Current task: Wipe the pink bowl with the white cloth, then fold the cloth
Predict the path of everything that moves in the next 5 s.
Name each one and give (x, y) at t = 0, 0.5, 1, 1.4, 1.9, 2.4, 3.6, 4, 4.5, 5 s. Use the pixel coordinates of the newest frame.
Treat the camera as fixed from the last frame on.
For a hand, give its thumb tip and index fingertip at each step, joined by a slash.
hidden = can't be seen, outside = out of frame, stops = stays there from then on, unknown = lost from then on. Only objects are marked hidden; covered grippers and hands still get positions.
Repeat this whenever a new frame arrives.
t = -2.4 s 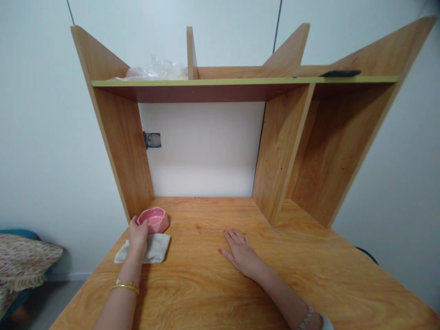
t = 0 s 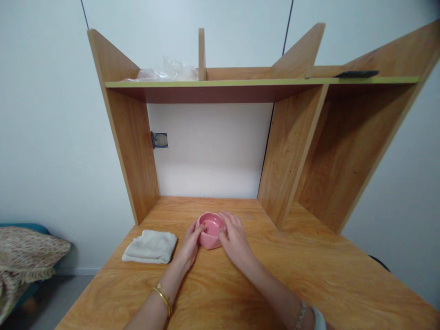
pink bowl: (210, 230) (211, 231) (209, 240) (212, 230) (212, 230) (212, 231) (219, 232) (220, 222) (219, 227) (217, 236)
white cloth: (150, 247) (168, 220) (182, 198) (241, 227) (243, 228) (225, 226) (232, 240) (230, 234) (232, 238) (233, 244)
left hand: (205, 225)/(206, 219) (201, 224)/(197, 220) (202, 221)/(203, 219) (203, 223)/(204, 220) (204, 223)/(205, 220) (211, 226)/(204, 214) (222, 235)/(211, 213) (229, 239)/(217, 219) (219, 241)/(210, 218) (218, 242)/(210, 220)

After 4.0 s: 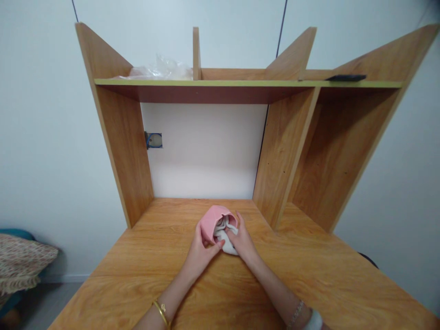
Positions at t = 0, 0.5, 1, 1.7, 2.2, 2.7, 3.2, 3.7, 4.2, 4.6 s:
pink bowl: (216, 224) (214, 229) (213, 238) (217, 225) (214, 237) (214, 231) (214, 230) (213, 240) (217, 226) (216, 230)
white cloth: (225, 237) (226, 241) (227, 247) (228, 239) (228, 245) (227, 242) (228, 247) (229, 253) (230, 251) (231, 249)
left hand: (225, 242)/(212, 221) (215, 243)/(206, 219) (214, 245)/(205, 222) (221, 241)/(211, 227) (214, 243)/(206, 221) (215, 235)/(197, 212) (217, 243)/(204, 217) (213, 244)/(209, 224) (221, 244)/(205, 215) (219, 245)/(209, 221)

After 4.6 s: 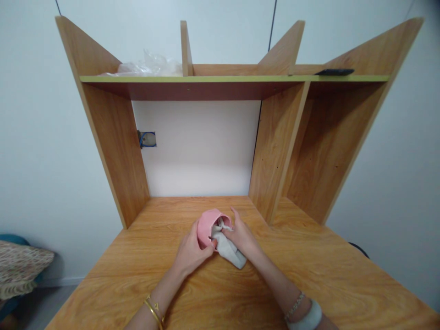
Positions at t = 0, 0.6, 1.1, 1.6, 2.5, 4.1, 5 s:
pink bowl: (212, 226) (205, 228) (209, 222) (208, 239) (211, 222) (200, 218) (252, 216)
white cloth: (227, 245) (220, 244) (223, 241) (225, 253) (225, 244) (210, 257) (210, 257)
left hand: (215, 241)/(205, 218) (204, 231)/(197, 211) (215, 237)/(201, 213) (210, 244)/(208, 221) (216, 238)/(200, 213) (195, 219)/(195, 219) (197, 223)/(201, 231)

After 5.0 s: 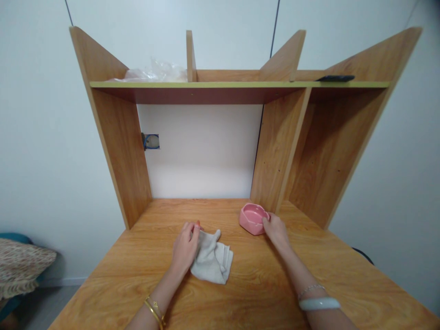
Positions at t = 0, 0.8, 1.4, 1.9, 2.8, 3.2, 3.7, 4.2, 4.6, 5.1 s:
white cloth: (212, 258) (212, 258) (209, 258) (212, 246) (204, 248) (205, 248) (204, 243) (206, 246) stops
left hand: (198, 225)/(202, 233) (196, 228)/(199, 231) (195, 238)/(194, 230) (186, 234)/(188, 233) (172, 228)/(174, 234) (184, 237)/(182, 230) (175, 231)/(180, 230) unknown
right hand: (265, 219)/(261, 217) (256, 214)/(254, 211) (222, 251)/(224, 248) (236, 235)/(236, 234) (242, 230)/(243, 229) (243, 227)/(243, 227) (243, 229)/(243, 228) (242, 230)/(242, 228) (232, 247)/(230, 242) (235, 246)/(231, 244)

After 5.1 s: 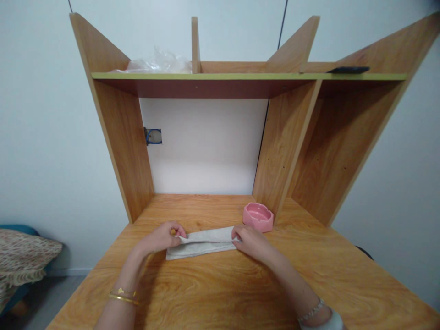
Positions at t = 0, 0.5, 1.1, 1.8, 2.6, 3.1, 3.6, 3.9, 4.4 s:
white cloth: (208, 242) (216, 243) (220, 240) (225, 243) (205, 241) (213, 243) (263, 245) (267, 241) (274, 240)
left hand: (178, 244)/(185, 243) (191, 242)/(200, 241) (208, 252)/(217, 249) (211, 233)/(212, 235) (188, 219)/(185, 220) (198, 231)/(193, 237) (199, 226)/(193, 238) (199, 226)/(193, 237) (208, 235)/(207, 232)
right hand: (237, 241)/(233, 240) (243, 230)/(247, 233) (249, 227)/(252, 229) (240, 219)/(238, 209) (214, 232)/(204, 223) (226, 238)/(228, 232) (278, 239)/(273, 231) (283, 231)/(279, 229) (227, 241)/(224, 228)

